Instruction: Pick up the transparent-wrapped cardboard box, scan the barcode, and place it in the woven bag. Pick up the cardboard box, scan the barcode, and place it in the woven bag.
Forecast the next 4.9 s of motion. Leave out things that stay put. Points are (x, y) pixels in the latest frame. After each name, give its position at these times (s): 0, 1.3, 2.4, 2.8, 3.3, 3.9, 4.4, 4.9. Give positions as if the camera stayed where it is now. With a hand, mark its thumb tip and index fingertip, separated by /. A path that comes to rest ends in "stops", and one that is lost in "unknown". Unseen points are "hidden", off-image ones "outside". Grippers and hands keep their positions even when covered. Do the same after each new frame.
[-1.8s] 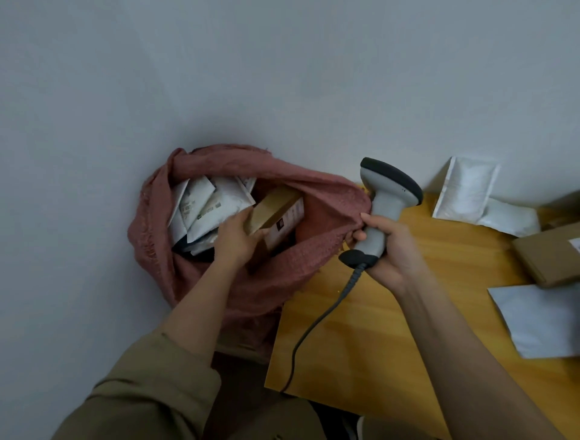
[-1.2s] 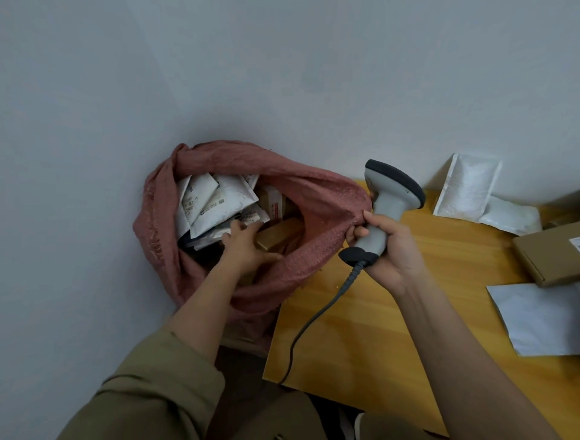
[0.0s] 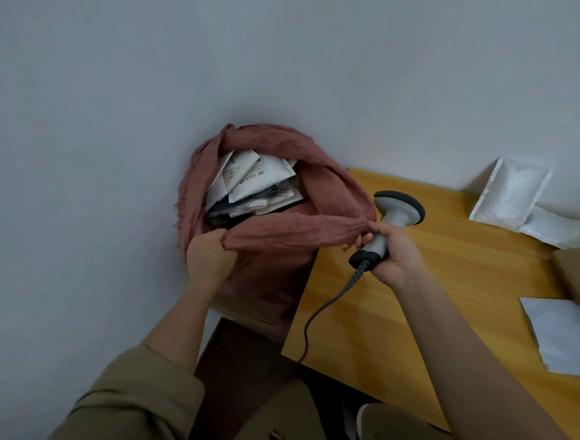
gray handheld barcode scanner: (391, 222) outside outside outside (571, 281) outside outside outside
red woven bag: (267, 204) (249, 217) stops
brown cardboard box with white labels: (570, 270) (570, 270) (562, 273) (459, 272) (430, 278) (426, 270) (417, 289) (434, 310)
left hand: (232, 239)/(229, 249) (530, 283)/(530, 286) outside/(546, 254) (501, 315)/(445, 267) (470, 328)/(414, 277) (472, 302)/(462, 299) (469, 320)/(459, 333) (426, 322)/(448, 265)
right hand: (363, 224)/(366, 221) outside outside outside (564, 269)/(550, 276) outside (579, 282)/(565, 293) outside/(572, 303)

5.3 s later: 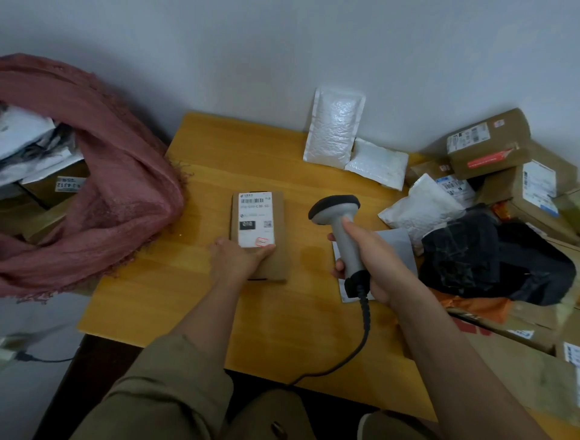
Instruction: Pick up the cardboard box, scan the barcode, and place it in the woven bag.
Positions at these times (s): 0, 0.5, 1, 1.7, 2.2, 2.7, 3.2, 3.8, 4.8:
gray handheld barcode scanner: (343, 230) (312, 211) (318, 205) (327, 222) (310, 254) (237, 209) (149, 193) (147, 158) (329, 185)
red woven bag: (68, 177) (68, 177) (68, 177) (68, 177) (68, 177) (68, 177) (69, 177) (28, 155) (76, 168)
brown cardboard box with white labels: (259, 235) (267, 245) (267, 244) (268, 249) (250, 251) (121, 165) outside (84, 145) (105, 169)
left hand: (277, 245)/(221, 243) (280, 252)/(238, 256) (278, 253)/(238, 257) (280, 257)/(239, 262) (249, 263)/(248, 270) (120, 199)/(121, 188) outside (90, 156)/(80, 148) (238, 155)/(248, 155)
right hand: (338, 216)/(328, 233) (308, 201)/(298, 213) (314, 191)/(301, 207) (304, 231)/(312, 224) (286, 259)/(286, 255) (213, 215)/(216, 206) (124, 198)/(135, 190) (123, 173)/(127, 163) (294, 192)/(316, 174)

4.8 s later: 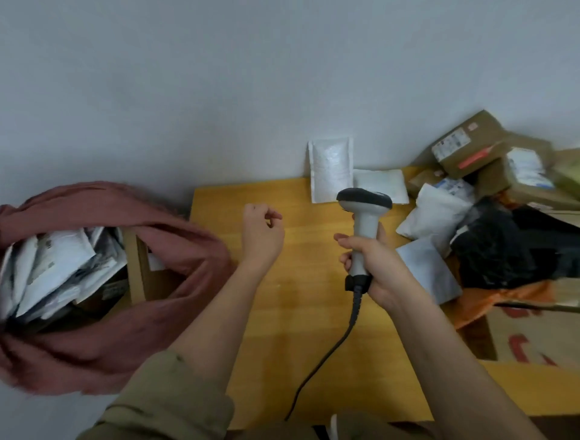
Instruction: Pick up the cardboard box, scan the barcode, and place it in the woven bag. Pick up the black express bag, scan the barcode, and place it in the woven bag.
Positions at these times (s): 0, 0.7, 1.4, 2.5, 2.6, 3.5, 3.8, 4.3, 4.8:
gray handheld barcode scanner: (364, 227) outside (433, 234) (404, 250) (406, 251) (410, 259) (409, 263) (416, 256) (420, 258)
black express bag: (512, 247) (511, 235) (330, 239) (319, 260) (325, 267) (327, 272) (314, 286) (281, 201) (329, 290)
left hand: (271, 220)/(280, 218) (491, 253)/(497, 212) (298, 254)/(314, 253) (303, 278)/(310, 274) (325, 318)/(330, 305) (323, 279)/(297, 266) (332, 314)/(315, 294) (270, 263)/(275, 247) (315, 331)/(321, 332)
right hand: (337, 241)/(349, 220) (566, 253)/outside (413, 251)/(421, 234) (388, 269)/(392, 252) (390, 270)/(393, 253) (395, 277)/(394, 260) (393, 279)/(394, 261) (398, 272)/(403, 255) (401, 274)/(405, 259)

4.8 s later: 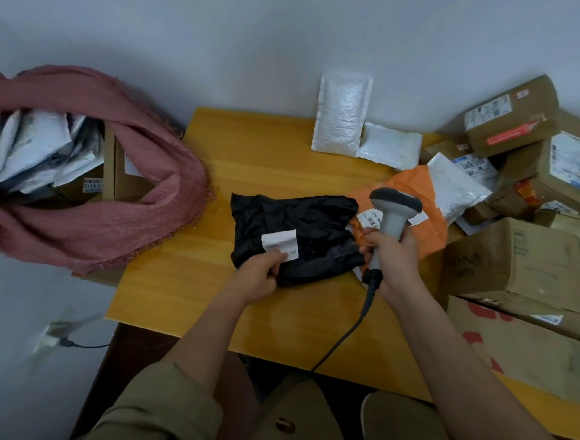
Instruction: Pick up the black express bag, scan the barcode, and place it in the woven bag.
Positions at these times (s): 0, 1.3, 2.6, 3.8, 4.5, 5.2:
gray handheld barcode scanner: (391, 225) (348, 237) (315, 227) (311, 221) (162, 155) (152, 157)
black express bag: (294, 238) (258, 256) (255, 252) (254, 243) outside outside
left hand: (268, 272)/(273, 275) (272, 253)/(260, 235) (242, 264)/(204, 247) (247, 262)/(214, 217) (62, 172)/(7, 135) (67, 190)/(38, 180)
right hand: (366, 237)/(376, 223) (332, 254)/(336, 228) (312, 213)/(305, 235) (302, 214)/(298, 225) (151, 163)/(144, 154) (138, 164)/(136, 155)

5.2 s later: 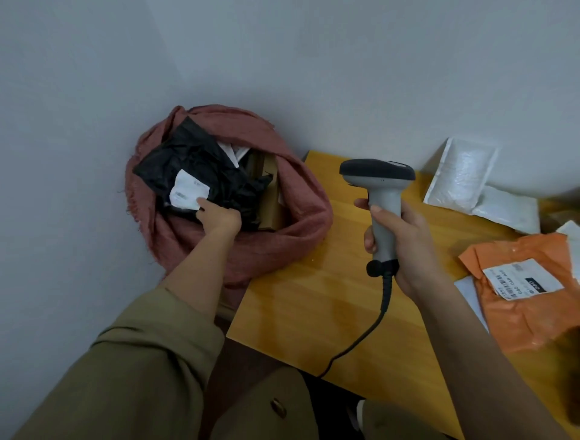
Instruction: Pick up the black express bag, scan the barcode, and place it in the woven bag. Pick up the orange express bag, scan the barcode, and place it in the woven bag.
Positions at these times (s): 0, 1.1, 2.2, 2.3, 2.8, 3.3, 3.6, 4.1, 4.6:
gray handheld barcode scanner: (383, 201) outside outside (573, 268) (504, 271) (495, 271) (506, 265) (539, 261) (554, 255)
black express bag: (199, 174) (168, 207) stops
orange express bag: (523, 286) (523, 286) (461, 285) (427, 285) (391, 288) (394, 290) (390, 288) (389, 289) (401, 277)
left hand: (230, 212)/(205, 200) (359, 241)/(348, 229) (430, 269)/(436, 275) (395, 262)/(397, 266) (405, 303)/(377, 274) (410, 301)/(360, 270) (402, 305)/(346, 313) (400, 310)/(347, 311) (407, 292)/(394, 289)
right hand: (369, 206)/(363, 198) (565, 263)/(553, 251) outside/(573, 267) (555, 272)/(547, 265) (490, 273)/(483, 271) (493, 262)/(481, 277) (502, 257)/(492, 273) (528, 248)/(521, 267) (548, 238)/(534, 262)

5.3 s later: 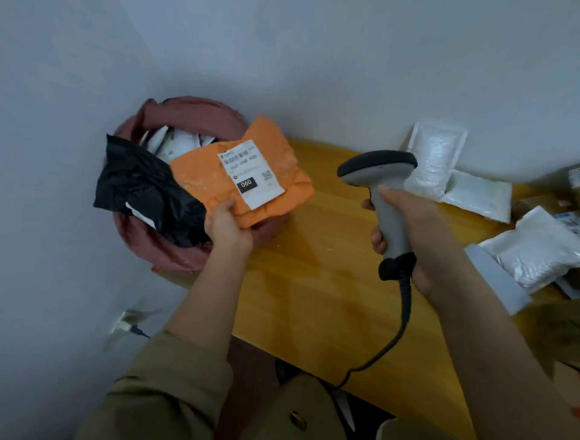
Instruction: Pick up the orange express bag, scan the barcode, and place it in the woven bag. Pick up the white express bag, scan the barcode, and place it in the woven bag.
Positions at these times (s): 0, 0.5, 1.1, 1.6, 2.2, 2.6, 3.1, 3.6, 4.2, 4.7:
gray handheld barcode scanner: (386, 197) (329, 186) (375, 203) (500, 249) (554, 271) (524, 242) (461, 256) (440, 270) (450, 272) (440, 271)
orange express bag: (245, 174) (210, 177) stops
flat grayish-white express bag: (494, 279) (494, 279) (494, 279) (494, 279) (500, 279) (427, 243) (401, 267) (399, 295) (396, 300) (382, 298)
left hand: (241, 201)/(235, 198) (208, 194)/(198, 189) (222, 198)/(189, 193) (378, 263)/(381, 257) (420, 290)/(424, 296) (371, 266)/(376, 258) (350, 296)/(348, 275) (369, 313)/(334, 273) (368, 310)/(334, 295) (341, 294)/(337, 291)
right hand: (376, 184)/(368, 193) (315, 173)/(310, 186) (364, 189)/(355, 197) (485, 237)/(477, 245) (537, 260)/(529, 264) (520, 233)/(495, 236) (448, 248)/(441, 257) (439, 256)/(426, 270) (446, 254)/(435, 276) (429, 257)/(420, 270)

